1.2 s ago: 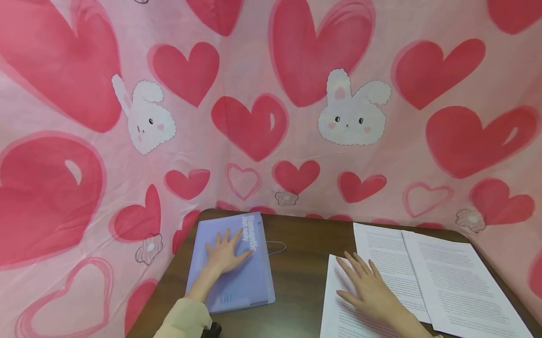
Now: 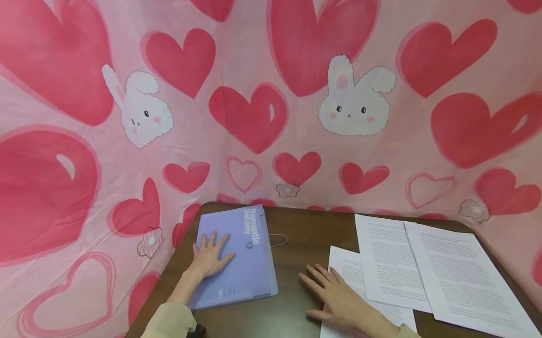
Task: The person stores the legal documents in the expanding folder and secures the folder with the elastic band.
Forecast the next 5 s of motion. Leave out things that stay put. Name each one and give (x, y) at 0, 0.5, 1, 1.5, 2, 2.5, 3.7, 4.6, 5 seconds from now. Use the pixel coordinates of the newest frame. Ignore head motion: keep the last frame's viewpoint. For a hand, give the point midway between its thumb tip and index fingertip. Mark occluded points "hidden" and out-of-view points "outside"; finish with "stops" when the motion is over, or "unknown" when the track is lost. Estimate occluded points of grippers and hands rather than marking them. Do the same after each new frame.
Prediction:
purple expanding folder: (233, 256) (240, 259) (247, 262) (254, 267) (257, 269) (261, 272) stops
right hand: (302, 297) (299, 307) (297, 318) (301, 324) (303, 328) (306, 334) stops

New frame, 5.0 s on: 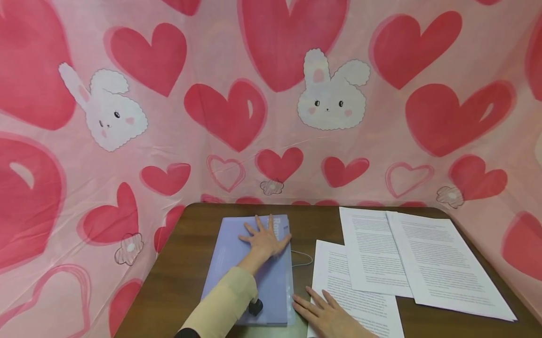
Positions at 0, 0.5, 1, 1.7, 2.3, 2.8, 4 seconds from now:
left hand: (280, 227) (277, 228) (274, 227) (272, 223) (270, 226) (263, 209) (238, 202)

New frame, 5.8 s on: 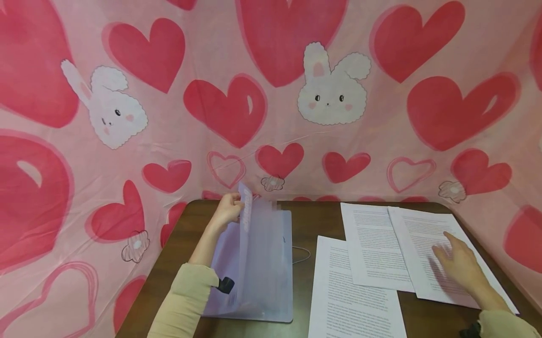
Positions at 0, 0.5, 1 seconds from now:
right hand: (447, 239) (481, 253) (482, 260)

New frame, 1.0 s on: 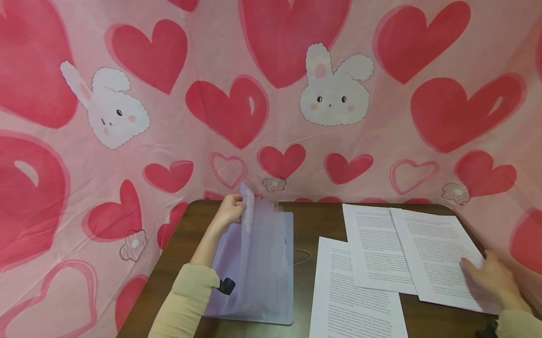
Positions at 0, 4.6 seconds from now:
stack of printed white documents: (445, 258) (332, 254)
right hand: (486, 264) (371, 248)

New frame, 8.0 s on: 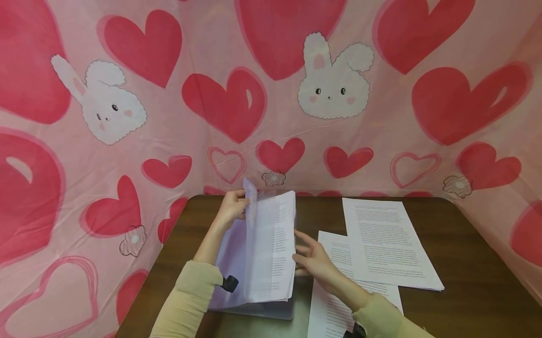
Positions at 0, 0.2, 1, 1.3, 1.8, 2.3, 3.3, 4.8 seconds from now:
right hand: (293, 246) (289, 246) (278, 246) (276, 249) (282, 251) (316, 246) (383, 243) (417, 243)

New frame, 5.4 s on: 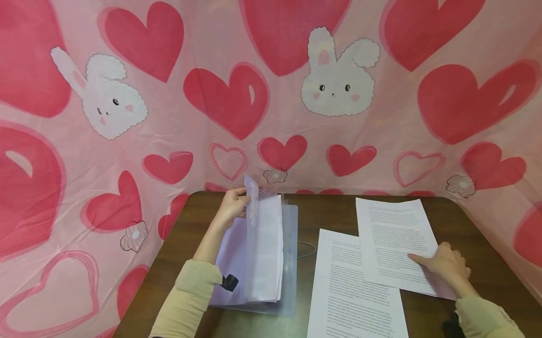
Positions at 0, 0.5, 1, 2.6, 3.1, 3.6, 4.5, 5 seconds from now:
stack of printed white documents: (401, 245) (402, 246) (403, 246) hidden hidden hidden (343, 249) (335, 248)

